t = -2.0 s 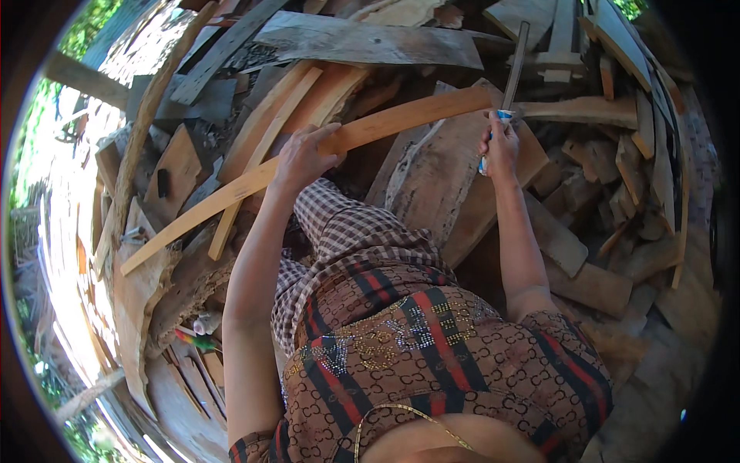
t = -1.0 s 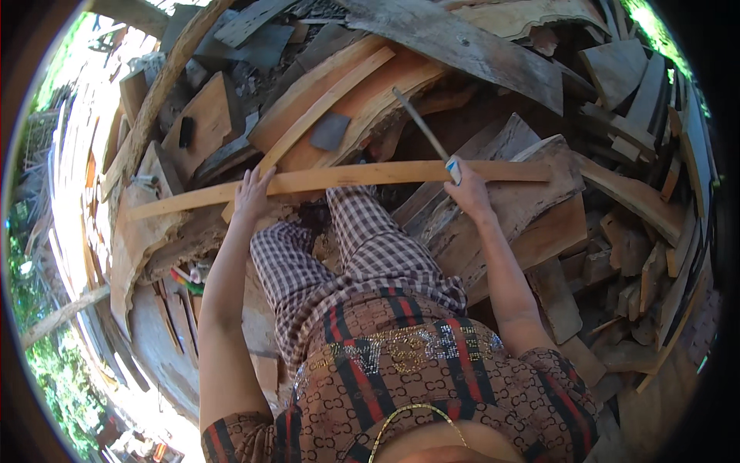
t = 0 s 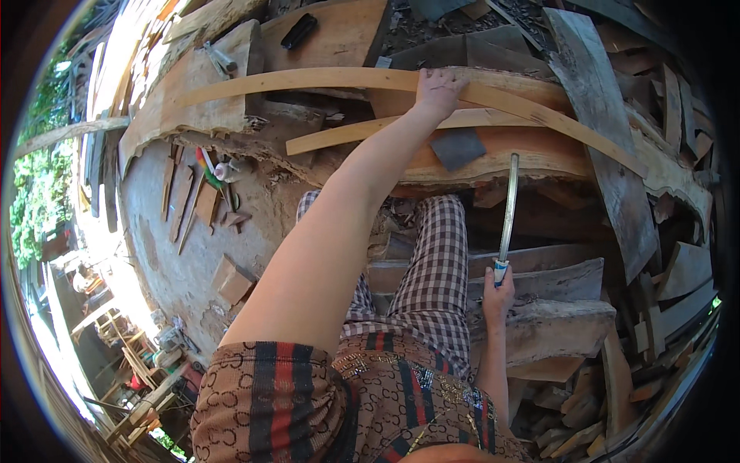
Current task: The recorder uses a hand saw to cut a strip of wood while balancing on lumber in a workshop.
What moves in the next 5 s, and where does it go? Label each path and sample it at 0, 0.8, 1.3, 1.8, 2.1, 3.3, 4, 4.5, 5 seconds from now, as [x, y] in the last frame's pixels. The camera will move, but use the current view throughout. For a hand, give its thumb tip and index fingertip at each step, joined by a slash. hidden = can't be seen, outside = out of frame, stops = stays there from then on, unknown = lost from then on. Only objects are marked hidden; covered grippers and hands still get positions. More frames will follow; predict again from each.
long pale wooden strip: [407, 81] [401, 80] [420, 86] [415, 84] [414, 88] [420, 89] [421, 92] [400, 83] [397, 54]
narrow hand saw with blue-white handle: [506, 231] [510, 222] [479, 128] [461, 126] [467, 101] [463, 100] [461, 137] [466, 127] [464, 100]
left hand: [454, 100]/[462, 81] [451, 81]/[453, 61] [417, 68]/[406, 72] [418, 67]/[406, 76] [421, 70]/[408, 80] [419, 70]/[407, 81] [420, 71]/[408, 81] [425, 69]/[417, 78] [421, 41]/[411, 51]
right hand: [492, 267]/[498, 262] [495, 257]/[500, 250] [467, 176]/[472, 174] [452, 163]/[459, 163] [458, 147]/[466, 142] [455, 145]/[461, 142] [447, 161]/[458, 157] [445, 161]/[454, 156] [452, 140]/[460, 133]

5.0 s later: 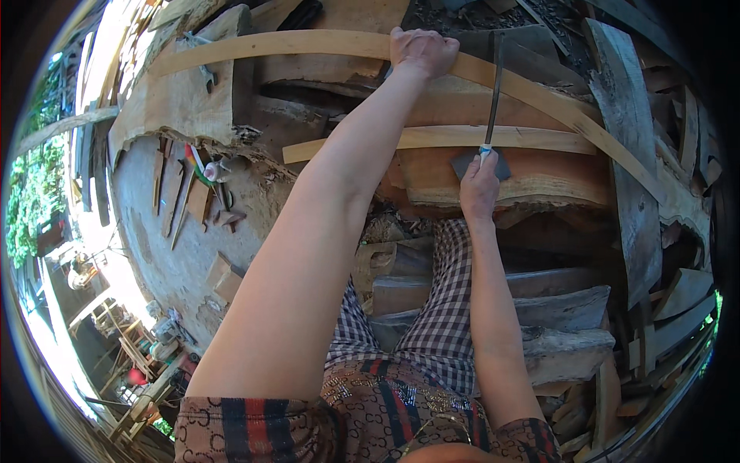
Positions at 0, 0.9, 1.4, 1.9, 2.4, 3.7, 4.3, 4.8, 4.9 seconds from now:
long pale wooden strip: [416, 52] [443, 80] [457, 83] [452, 83] stops
narrow hand saw with blue-white handle: [491, 116] [481, 146] [483, 118] [491, 96] [488, 109] [476, 144] [505, 162] [488, 112] [484, 121]
left hand: [448, 41]/[433, 50] [455, 62]/[443, 64] stops
right hand: [473, 161]/[483, 153] [463, 178]/[475, 172] [467, 164]/[480, 155] [470, 153]/[482, 146] [469, 159]/[478, 154] [462, 171]/[473, 164] [479, 206]/[482, 201] [470, 166]/[475, 166] [467, 169]/[473, 168]

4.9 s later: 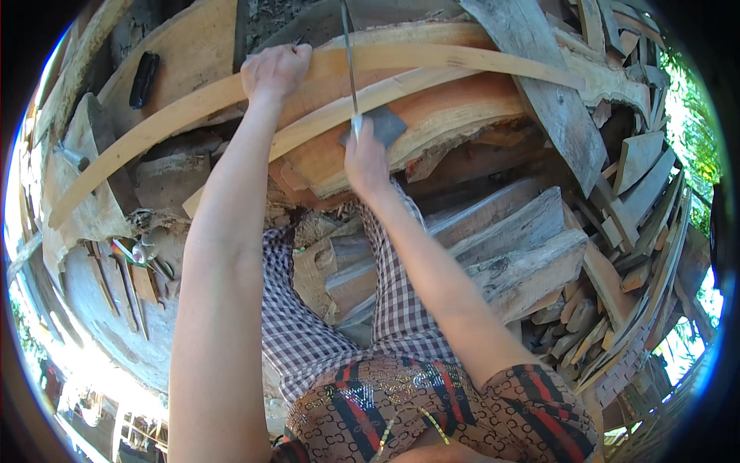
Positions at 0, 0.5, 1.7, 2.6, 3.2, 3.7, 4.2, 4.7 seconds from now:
long pale wooden strip: [303, 66] [305, 67] [284, 80] [307, 67] stops
narrow hand saw with blue-white handle: [353, 88] [356, 122] [357, 74] [357, 116] [343, 191] [357, 79] [356, 101] [351, 132]
right hand: [354, 144]/[361, 140] [351, 158]/[359, 149] [354, 136]/[362, 123] [357, 149]/[368, 135] [350, 234]/[350, 227] [357, 142]/[365, 135] [354, 149]/[363, 141] [347, 156]/[357, 146]

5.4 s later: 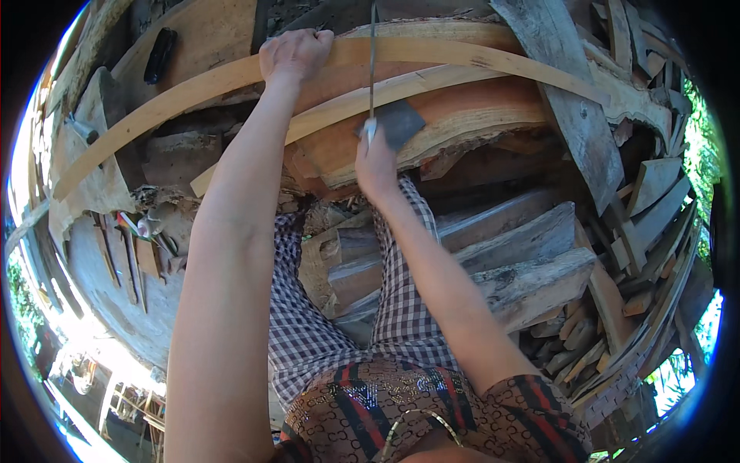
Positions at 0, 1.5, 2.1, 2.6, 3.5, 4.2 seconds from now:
long pale wooden strip: [324, 53] [284, 79] [284, 79] [284, 79] [284, 79] [274, 67]
narrow hand saw with blue-white handle: [372, 93] [585, 250] [532, 236] [522, 230] [534, 201] [501, 183]
left hand: [320, 33]/[311, 43] [278, 333]/[274, 321] [317, 341]/[298, 325] [313, 380]/[292, 355] [278, 337]/[268, 329] [304, 70]/[310, 28]
right hand: [362, 141]/[368, 138] [551, 270]/[540, 258] [524, 266]/[527, 260] [514, 264]/[516, 260] [518, 230]/[513, 228] [492, 220]/[484, 216]

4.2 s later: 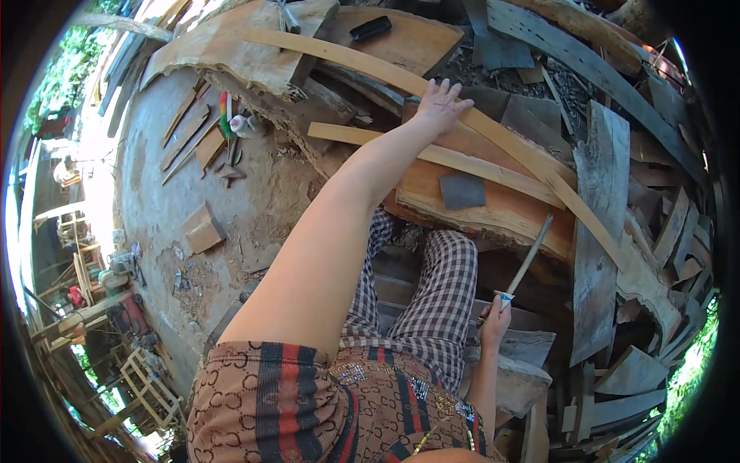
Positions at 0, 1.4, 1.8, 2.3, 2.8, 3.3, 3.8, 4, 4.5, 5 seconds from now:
long pale wooden strip: [445, 102] [506, 128] [498, 125] stops
narrow hand saw with blue-white handle: [519, 275] [509, 192] [499, 187] [512, 164] [504, 181] [501, 184] [512, 156] [503, 170] [497, 184] [509, 168]
left hand: [451, 119]/[473, 98] [509, 111]/[494, 111] [499, 112]/[482, 113] stops
right hand: [499, 298]/[493, 294] [485, 223]/[491, 218] [478, 219]/[489, 214] [490, 196]/[500, 190] [489, 199]/[500, 192] [486, 200]/[498, 194] [489, 189]/[500, 184] [484, 191]/[497, 185] [481, 199]/[493, 194] [486, 194]/[500, 189]

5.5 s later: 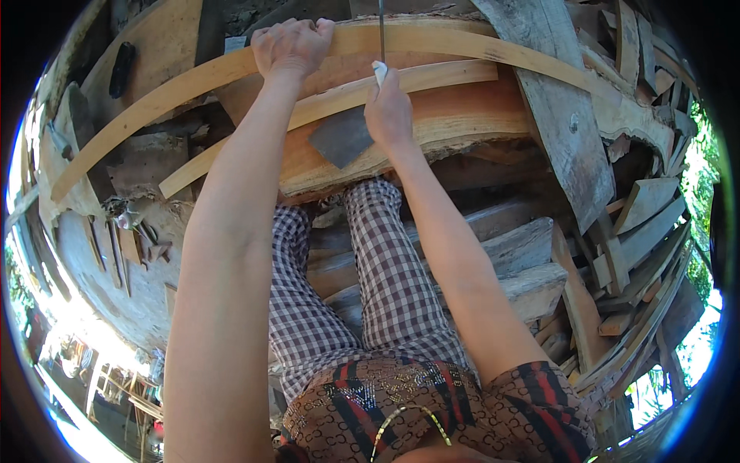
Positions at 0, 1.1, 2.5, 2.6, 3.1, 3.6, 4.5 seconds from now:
long pale wooden strip: [321, 43] [324, 44] [324, 45] [323, 44] [323, 44] [322, 45] [307, 46]
narrow hand saw with blue-white handle: [382, 44] [398, 113] [391, 104] [389, 81] [392, 78] [392, 100] [406, 92]
right hand: [375, 113]/[389, 94] [393, 172]/[400, 158] [381, 136]/[389, 121] [383, 126]/[391, 114] [387, 131]/[392, 118] [384, 132]/[391, 118] [397, 126]/[400, 110]

